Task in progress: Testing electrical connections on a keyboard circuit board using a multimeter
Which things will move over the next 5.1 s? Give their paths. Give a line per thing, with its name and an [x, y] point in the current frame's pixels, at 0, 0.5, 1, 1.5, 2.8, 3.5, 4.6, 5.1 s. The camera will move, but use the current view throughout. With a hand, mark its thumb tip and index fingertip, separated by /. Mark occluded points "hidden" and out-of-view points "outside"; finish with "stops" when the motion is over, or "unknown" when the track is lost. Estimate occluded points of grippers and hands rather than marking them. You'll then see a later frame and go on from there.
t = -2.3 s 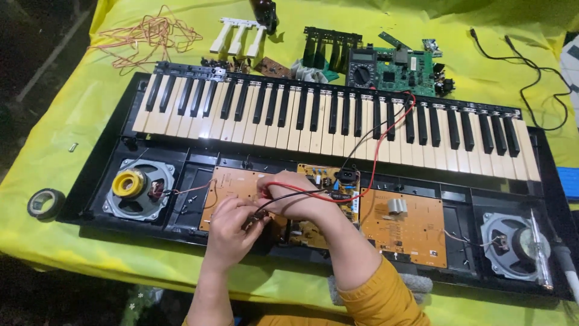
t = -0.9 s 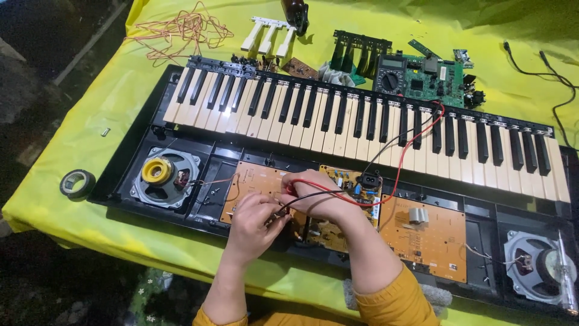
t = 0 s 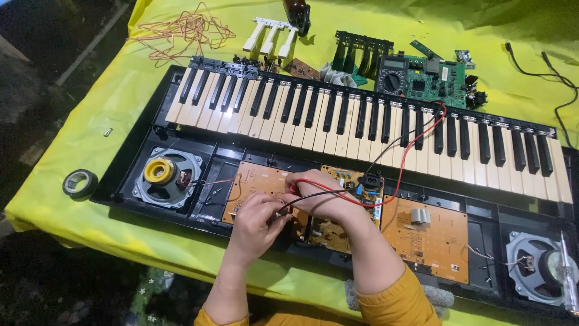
red multimeter probe: [293, 187] [301, 182] [298, 185] [301, 185] [315, 228] stops
black multimeter probe: [276, 215] [273, 214] [272, 214] [270, 216] [278, 225] stops
left hand: [288, 214]/[282, 209] [287, 213]/[282, 210] [286, 213]/[280, 211] [285, 213]/[280, 211] [293, 223]/[286, 220] [294, 224]/[286, 221] stops
right hand: [284, 196]/[292, 199] [289, 190]/[298, 192] [286, 194]/[297, 195] [286, 191]/[297, 194] [307, 226]/[307, 225] [307, 228]/[308, 227] [312, 228]/[313, 231] [314, 229]/[313, 232]

